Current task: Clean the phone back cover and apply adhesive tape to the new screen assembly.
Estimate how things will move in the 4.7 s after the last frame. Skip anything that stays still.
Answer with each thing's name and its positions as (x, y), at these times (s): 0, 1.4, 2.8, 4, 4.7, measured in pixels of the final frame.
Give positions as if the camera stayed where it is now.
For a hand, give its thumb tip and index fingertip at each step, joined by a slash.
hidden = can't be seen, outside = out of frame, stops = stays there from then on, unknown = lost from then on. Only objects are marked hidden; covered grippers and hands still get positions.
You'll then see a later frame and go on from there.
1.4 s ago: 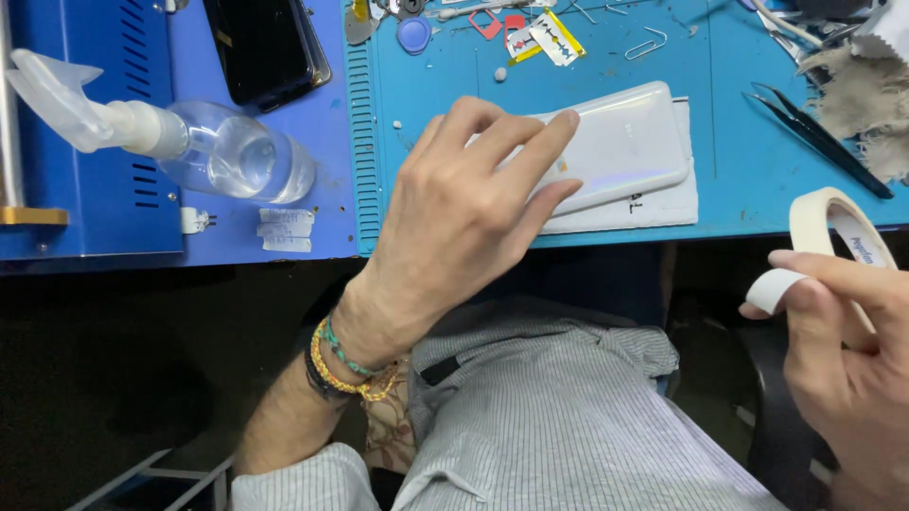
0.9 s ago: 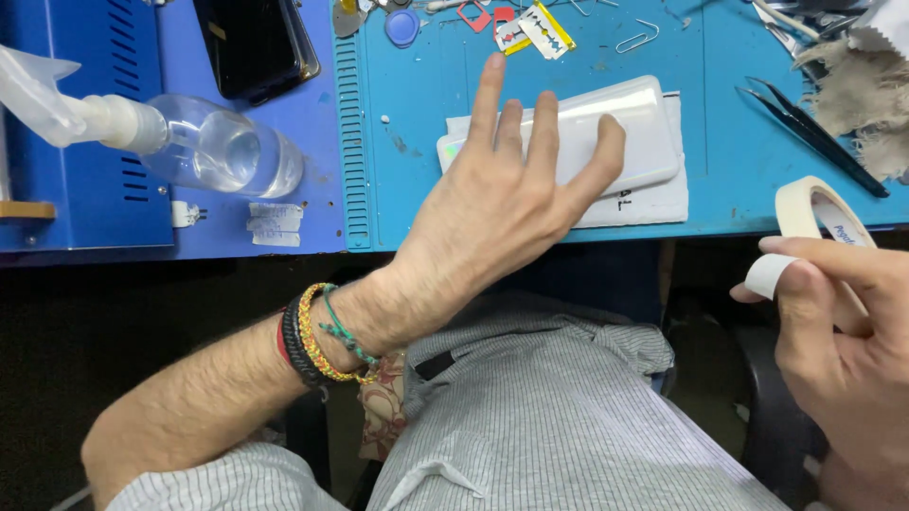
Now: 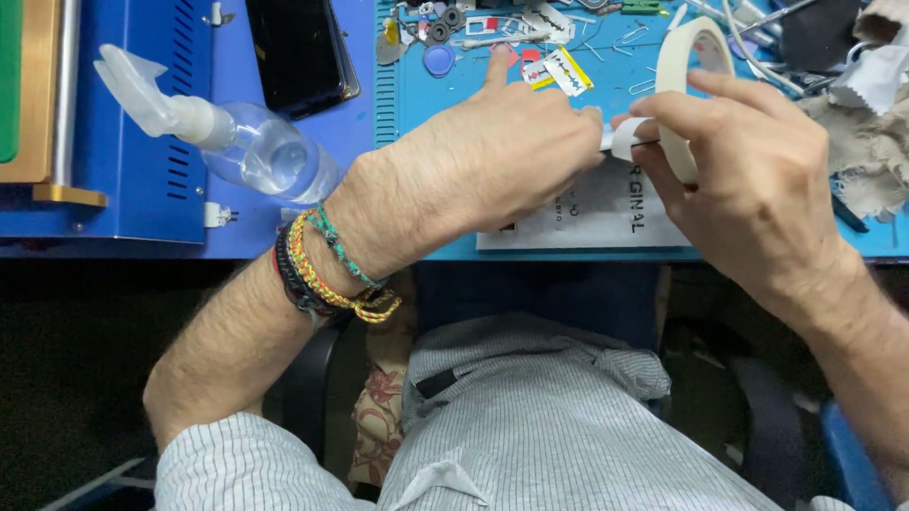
white Samsung phone: (602, 139) (566, 123) (609, 129) (640, 188) (668, 197)
roll of white masking tape: (695, 97) (750, 174) (751, 166) (852, 254) (859, 269)
left hand: (575, 153)/(562, 146) (567, 131)/(586, 127) (662, 171)/(623, 180) (638, 219)/(612, 216) (645, 252)/(651, 153)
right hand: (643, 131)/(649, 108) (743, 143)/(720, 115) (667, 170)/(684, 220) (766, 260)/(721, 267) (764, 291)/(711, 299)

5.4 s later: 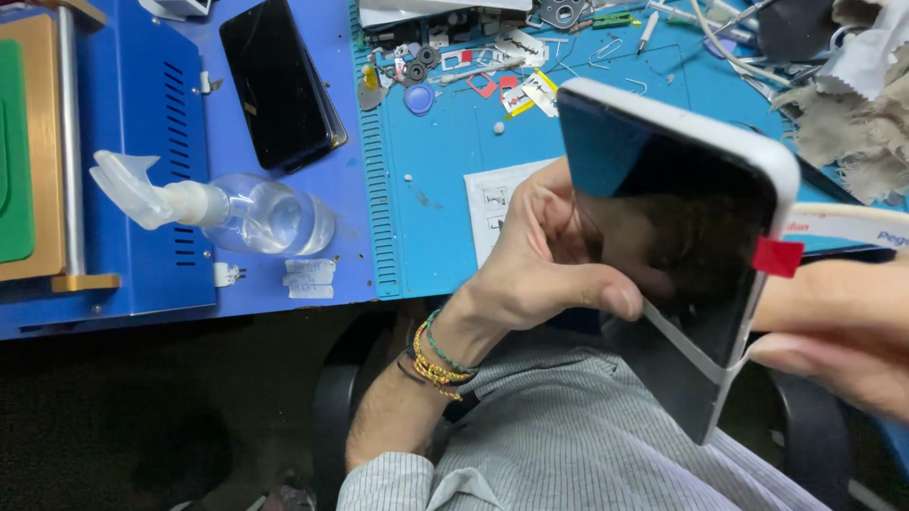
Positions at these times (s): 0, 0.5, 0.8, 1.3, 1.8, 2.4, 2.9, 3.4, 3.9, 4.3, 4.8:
white Samsung phone: (675, 248) (725, 205) (701, 182) (658, 180) (644, 207) (619, 171) (620, 194) (660, 212) (649, 211) (637, 190) (630, 184)
roll of white masking tape: (849, 230) (824, 213) (825, 180) (804, 200) (801, 183) (853, 210) (822, 226) (830, 223) (829, 184) (829, 215) (839, 227)
left hand: (642, 309)/(644, 217) (689, 253)/(694, 114) (704, 309)/(716, 105) (690, 299)/(707, 126) (652, 341)/(704, 189) (656, 302)/(663, 128) (652, 338)/(676, 159) (678, 364)/(708, 217) (662, 329)/(690, 168) (682, 254)/(696, 175) (689, 242)/(680, 185)
right hand: (787, 359)/(719, 332) (799, 299)/(728, 280) (750, 281)/(695, 288) (798, 255)/(755, 265) (792, 230)/(766, 242) (851, 237)/(825, 280) (825, 254)/(815, 290) (744, 266)/(746, 278) (745, 262)/(734, 267) (724, 243)/(731, 264) (758, 232)/(740, 245)

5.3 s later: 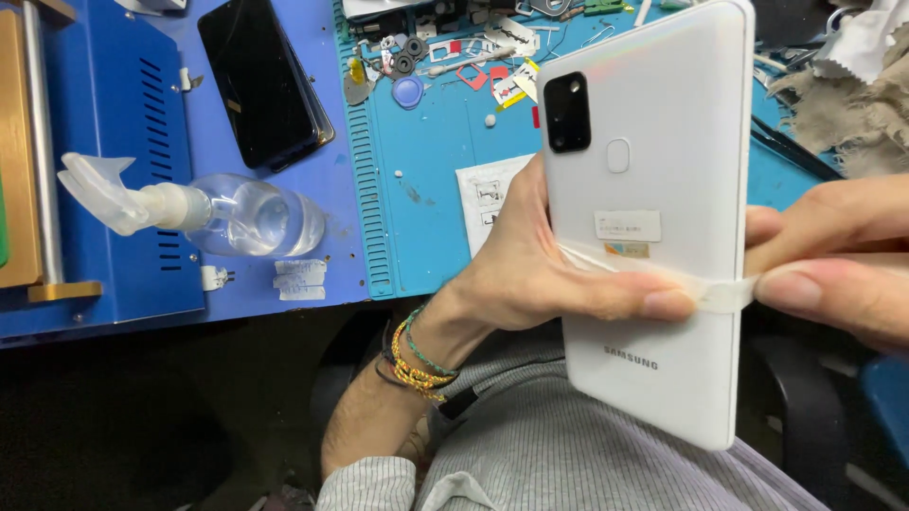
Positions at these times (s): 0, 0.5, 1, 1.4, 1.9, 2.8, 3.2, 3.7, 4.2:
white Samsung phone: (649, 227) (679, 161) (660, 160) (607, 198) (619, 171) (551, 137) (596, 130) (646, 98) (619, 90)
roll of white masking tape: (866, 253) (765, 203) (787, 233) (792, 174) (805, 163) (797, 140) (793, 129) (787, 96) (775, 75)
left hand: (680, 315)/(715, 192) (695, 268)/(657, 65) (688, 308)/(688, 75) (635, 325)/(666, 214) (652, 245)/(671, 214) (610, 127)/(598, 130) (672, 159)/(668, 144) (602, 140)/(603, 156) (615, 119)/(570, 20)
right hand: (772, 288)/(726, 294) (721, 266)/(677, 291) (761, 266)/(709, 283) (742, 211)/(729, 226) (718, 183)/(706, 201) unknown

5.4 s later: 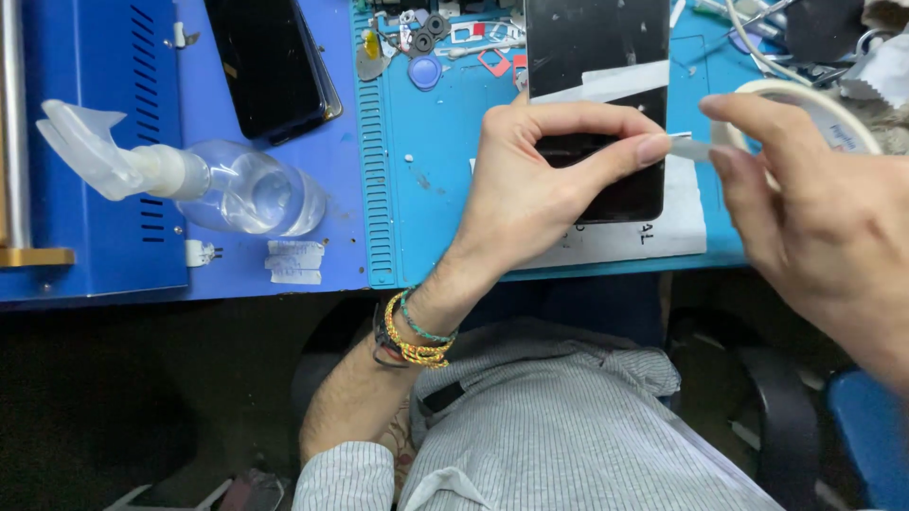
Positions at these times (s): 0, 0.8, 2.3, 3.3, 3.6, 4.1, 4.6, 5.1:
white Samsung phone: (596, 82) (662, 110) (669, 101) (673, 113) (668, 97) (698, 97) (660, 104) (599, 110)
roll of white masking tape: (798, 139) (808, 220) (832, 202) (869, 220) (847, 203) (809, 172) (798, 190) (832, 221)
left hand: (665, 139)/(663, 142) (687, 146)/(636, 34) (683, 197)/(627, 50) (673, 248)/(583, 66) (681, 242)/(636, 77) (726, 267)/(666, 49) (728, 268)/(688, 40) (679, 281)/(647, 71)
right hand: (722, 155)/(714, 115) (702, 224)/(711, 263) (723, 204)/(723, 239) (776, 234)/(745, 255) (770, 234)/(736, 252) (726, 235)/(725, 246) (752, 254)/(700, 272) (741, 238)/(727, 276)

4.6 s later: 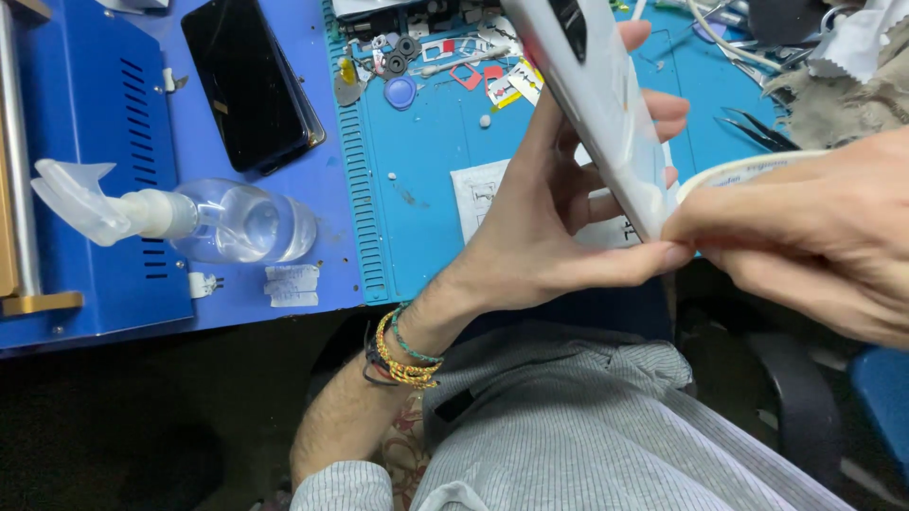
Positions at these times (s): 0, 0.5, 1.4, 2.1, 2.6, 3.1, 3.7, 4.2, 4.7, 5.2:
white Samsung phone: (599, 106) (545, 117) (532, 120) (567, 103) (623, 99) (642, 139) (595, 111) (522, 130) (515, 122) (501, 114)
roll of white masking tape: (760, 173) (796, 201) (789, 152) (828, 182) (837, 211) (705, 222) (786, 215) (769, 137) (722, 166) (720, 222)
left hand: (683, 257)/(629, 41) (640, 273)/(595, 73) (645, 238)/(640, 101) (670, 238)/(684, 174) (654, 253)/(604, 72) (683, 285)/(644, 49) (677, 286)/(630, 45) (627, 261)/(575, 70) (610, 223)/(570, 93) (635, 237)/(604, 205)
right hand: (723, 240)/(675, 262) (711, 225)/(704, 263) (690, 149)/(707, 160) (721, 210)/(695, 215) (734, 229)/(713, 242) (688, 271)/(681, 291) (758, 250)/(722, 272) (661, 165)/(671, 174) (647, 166)/(669, 173) (655, 217)/(650, 241)

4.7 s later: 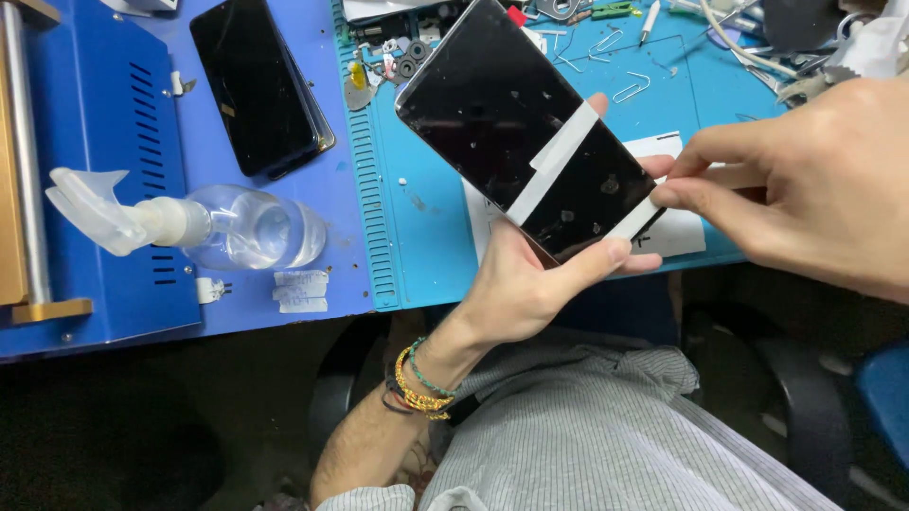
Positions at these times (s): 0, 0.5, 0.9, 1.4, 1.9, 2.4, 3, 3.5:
white Samsung phone: (533, 135) (523, 130) (512, 134) (535, 104) (609, 131) (581, 156) (541, 126) (534, 162)
roll of white masking tape: (739, 177) (740, 236) (739, 213) (743, 158) (755, 167) (737, 174) (680, 114) (724, 26)
left hand: (629, 238)/(587, 105) (658, 254)/(625, 220) (665, 244)/(647, 216) (663, 205)/(636, 152) (686, 260)/(679, 173) (579, 117)/(592, 5) (603, 112)/(597, 122) (562, 114)/outside
right hand: (662, 177)/(684, 183) (673, 230)/(667, 254) (688, 199)/(682, 233) (683, 226)/(688, 95) (687, 233)/(683, 118) (647, 245)/(684, 73) (612, 192)/(661, 16) (678, 62)/(685, 57)

